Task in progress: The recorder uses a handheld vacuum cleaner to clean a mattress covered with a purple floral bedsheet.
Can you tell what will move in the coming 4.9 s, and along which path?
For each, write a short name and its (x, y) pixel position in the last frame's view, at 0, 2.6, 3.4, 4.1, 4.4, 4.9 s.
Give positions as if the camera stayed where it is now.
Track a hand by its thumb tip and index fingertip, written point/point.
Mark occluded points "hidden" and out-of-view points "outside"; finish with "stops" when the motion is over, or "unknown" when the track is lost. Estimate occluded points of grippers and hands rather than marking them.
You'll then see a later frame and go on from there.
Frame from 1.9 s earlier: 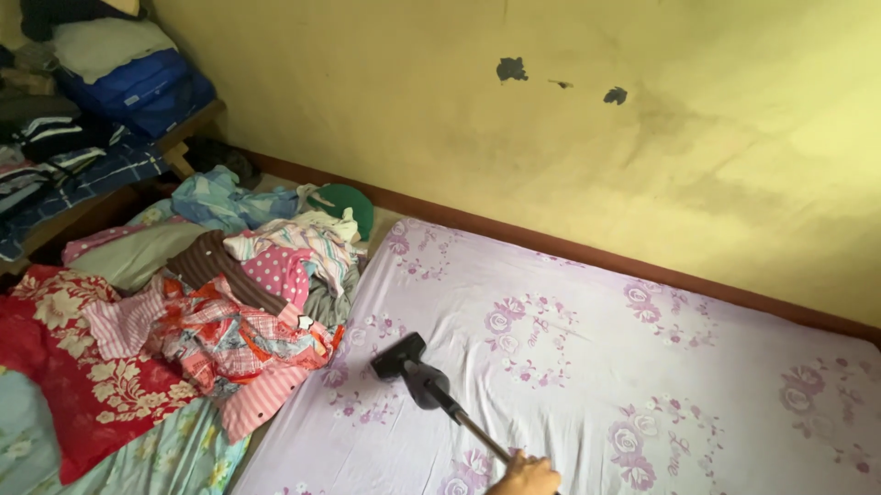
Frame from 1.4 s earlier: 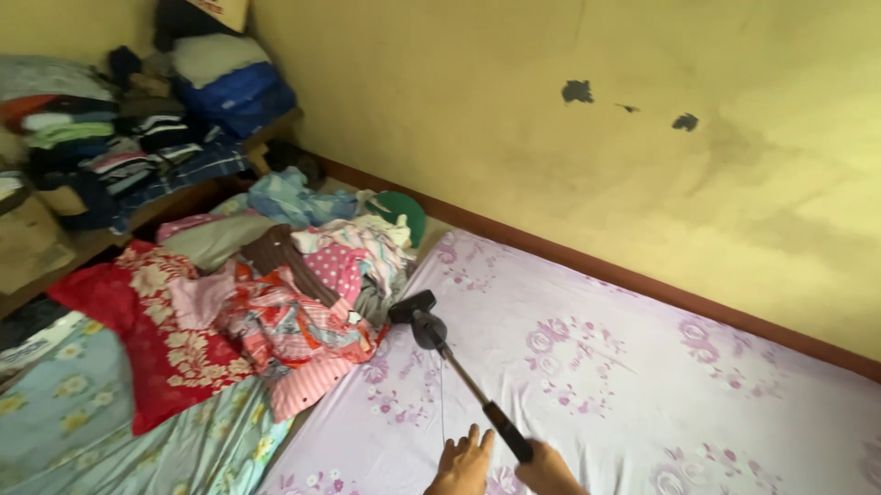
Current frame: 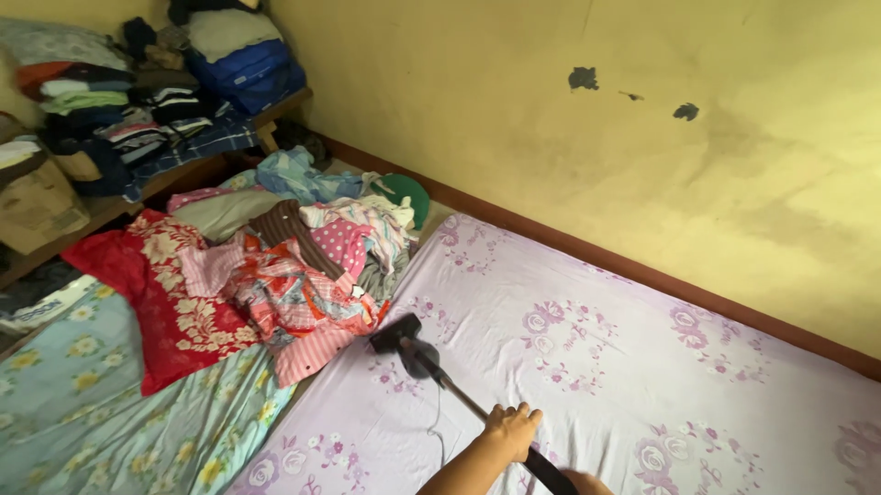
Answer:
black stick vacuum cleaner: (446, 382) (409, 431) (540, 494) outside (497, 461) (494, 456)
left hand: (521, 452)/(533, 416) outside outside outside outside outside
right hand: outside/(552, 486) outside outside outside outside outside

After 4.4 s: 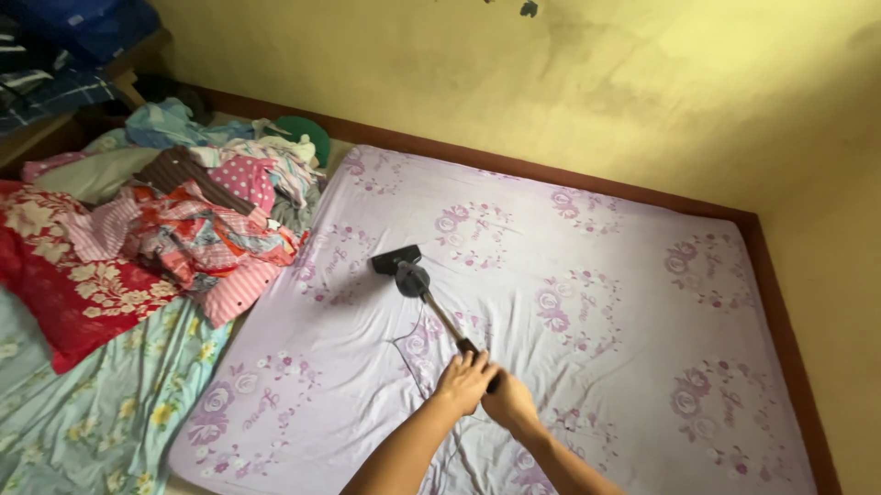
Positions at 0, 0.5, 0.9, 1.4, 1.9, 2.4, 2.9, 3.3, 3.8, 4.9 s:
black stick vacuum cleaner: (432, 302) (429, 301) (439, 324) (430, 280) (414, 248) (397, 237) (430, 253) (423, 281) (393, 222) (439, 239)
left hand: (470, 392)/(495, 365) (481, 392)/(475, 363) (504, 380)/(479, 385) (469, 315)/(458, 324) (452, 278)/(439, 286) (427, 281)/(417, 290) (489, 317)/(497, 289) (470, 367)/(489, 345) (428, 279)/(437, 264) (483, 301)/(507, 281)
right hand: (486, 387)/(492, 378) (482, 389)/(494, 364) (493, 431)/(499, 391) (461, 341)/(474, 317) (432, 284)/(438, 270) (403, 296)/(416, 276) (487, 322)/(494, 305) (472, 369)/(481, 343) (417, 280)/(430, 264) (511, 303)/(515, 285)

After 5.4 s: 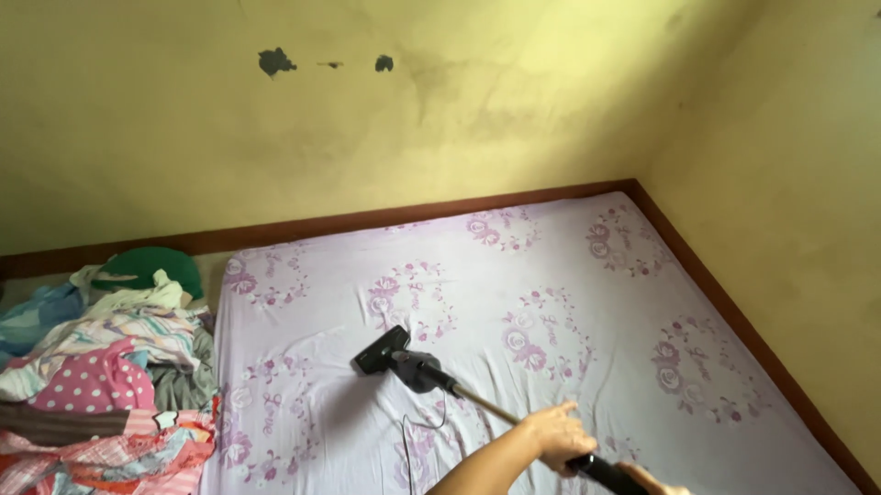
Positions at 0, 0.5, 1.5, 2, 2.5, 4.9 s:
black stick vacuum cleaner: (460, 391) (429, 356) (493, 359) (500, 397) (474, 318) (496, 346)
left hand: (573, 474)/(579, 451) (497, 431)/(509, 417) (526, 435)/(535, 408) (561, 493)/(575, 473) (495, 423)/(510, 371) (520, 448)/(546, 414)

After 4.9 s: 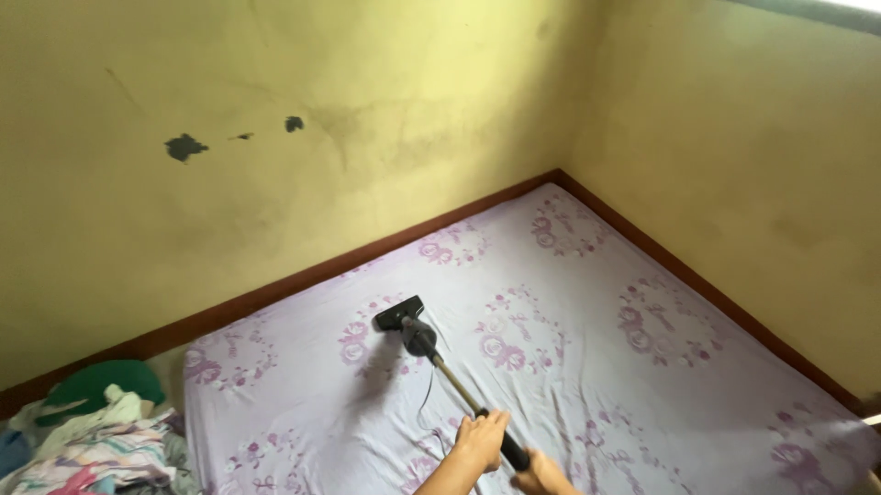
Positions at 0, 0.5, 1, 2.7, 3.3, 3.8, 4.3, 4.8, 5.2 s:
black stick vacuum cleaner: (440, 364) (482, 413) (435, 359) (423, 384) (412, 368) (492, 419) (455, 403) (411, 346) (481, 371)
left hand: (488, 458)/(504, 415) (554, 481)/(558, 472) (480, 437)/(470, 387) (494, 453)/(506, 432) (476, 443)/(479, 400) outside/(618, 483) (543, 494)/(553, 480) (467, 420)/(472, 376) (574, 459)/(580, 396)

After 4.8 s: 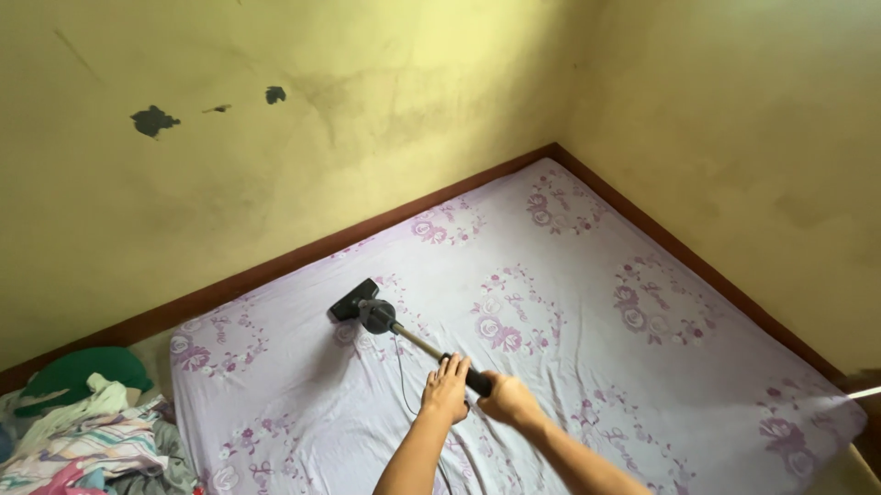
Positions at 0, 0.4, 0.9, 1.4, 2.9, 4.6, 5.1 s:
black stick vacuum cleaner: (403, 331) (477, 356) (549, 415) (512, 383) (561, 370) (692, 424) (620, 332)
left hand: (463, 404)/(467, 360) (572, 442)/(579, 380) outside (594, 477)/(618, 469) (647, 450)/(655, 445) outside/(800, 472) (684, 422)/(674, 394)
right hand: (485, 401)/(481, 378) (614, 431)/(605, 401) outside outside/(643, 483) (654, 470)/(649, 450) unknown

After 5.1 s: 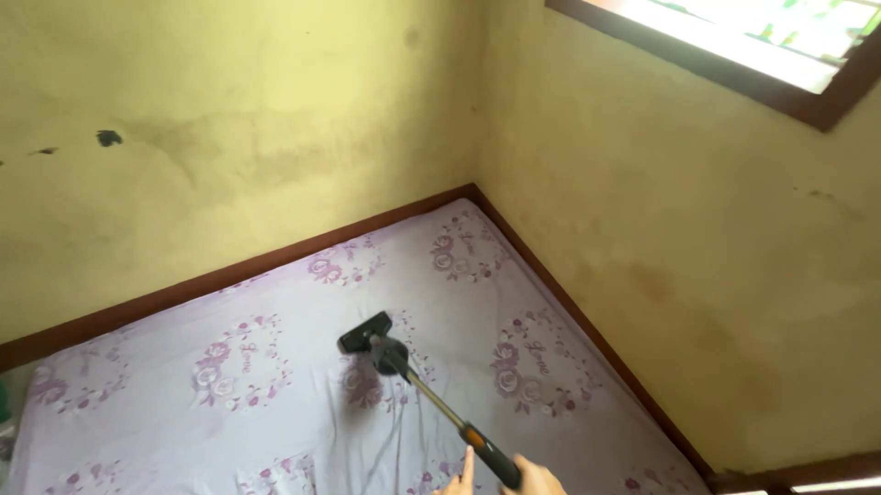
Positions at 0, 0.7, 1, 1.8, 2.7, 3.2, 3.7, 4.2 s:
black stick vacuum cleaner: (417, 381) (410, 370) (416, 390) (383, 323) (354, 250) (359, 251) (389, 300) (452, 342)
left hand: (472, 482)/(475, 450) (478, 435)/(488, 444) (498, 452)/(479, 470) (437, 355)/(433, 364) (397, 293)/(399, 302) (414, 297)/(418, 304) (452, 340)/(453, 350) (524, 389)/(516, 401)
right hand: (514, 476)/(514, 468) (494, 460)/(499, 421) outside/(507, 469) (421, 375)/(439, 353) (380, 302)/(399, 286) (397, 303)/(410, 284) (445, 360)/(456, 336) (527, 423)/(535, 388)

